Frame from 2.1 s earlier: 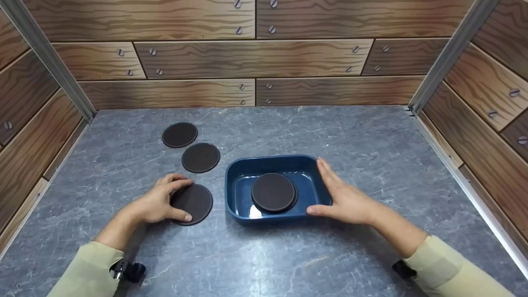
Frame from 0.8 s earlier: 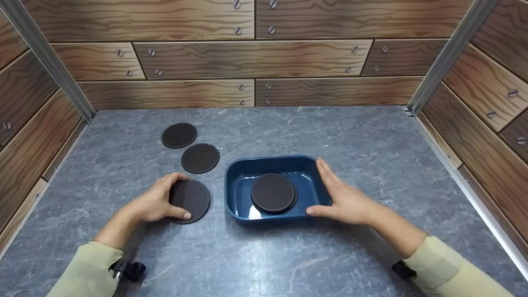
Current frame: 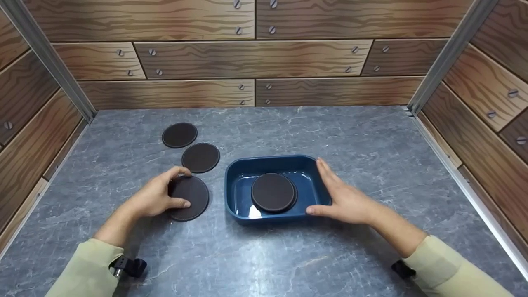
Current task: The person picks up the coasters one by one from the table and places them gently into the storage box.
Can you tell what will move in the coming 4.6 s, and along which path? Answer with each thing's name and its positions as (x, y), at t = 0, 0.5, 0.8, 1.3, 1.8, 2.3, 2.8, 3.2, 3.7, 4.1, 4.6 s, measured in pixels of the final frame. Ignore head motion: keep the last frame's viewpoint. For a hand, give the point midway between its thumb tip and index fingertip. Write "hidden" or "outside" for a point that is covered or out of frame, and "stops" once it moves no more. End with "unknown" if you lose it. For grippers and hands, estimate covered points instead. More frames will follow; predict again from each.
round dark brown coaster: (187, 198) (185, 198) (193, 194) (198, 170) (225, 166) (255, 174) (268, 182) (270, 185) (273, 189) stops
left hand: (201, 192) (199, 195) (201, 191) (204, 172) (231, 168) (261, 174) (276, 181) (277, 185) (274, 182) (239, 149) (207, 148)

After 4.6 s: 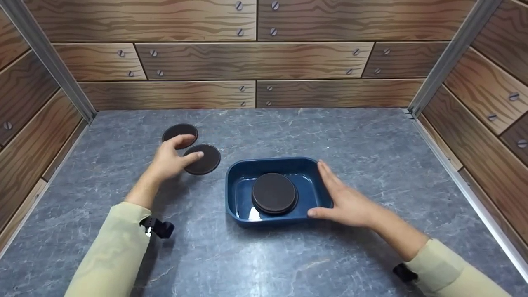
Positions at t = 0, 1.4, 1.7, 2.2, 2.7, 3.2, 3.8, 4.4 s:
round dark brown coaster: (201, 159) (201, 159) (201, 159) (202, 157) (202, 157) (198, 158) (196, 151) (219, 149)
left hand: (208, 149) (209, 161) (209, 161) (210, 160) (209, 159) (207, 159) (206, 151) (228, 151)

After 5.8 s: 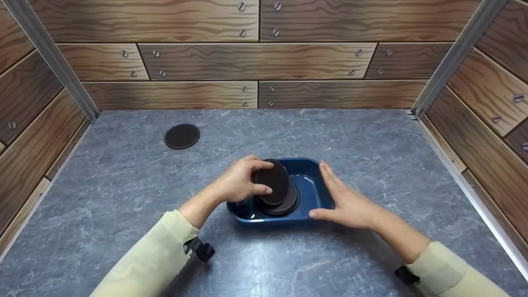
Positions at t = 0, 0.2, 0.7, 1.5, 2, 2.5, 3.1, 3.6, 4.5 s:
round dark brown coaster: (182, 136) (182, 136) (182, 136) (182, 136) (182, 136) (182, 136) (183, 135) (183, 135) (188, 148)
left hand: (280, 181) (280, 183) (281, 188) (258, 161) (205, 135) (189, 135) (188, 138) (194, 140) (197, 151)

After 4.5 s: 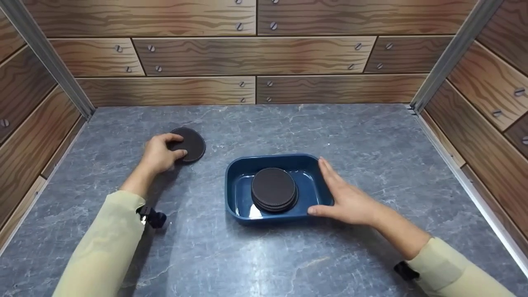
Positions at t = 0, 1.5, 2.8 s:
round dark brown coaster: (186, 145) (248, 162) (270, 181)
left hand: (195, 148) (253, 162) (277, 180)

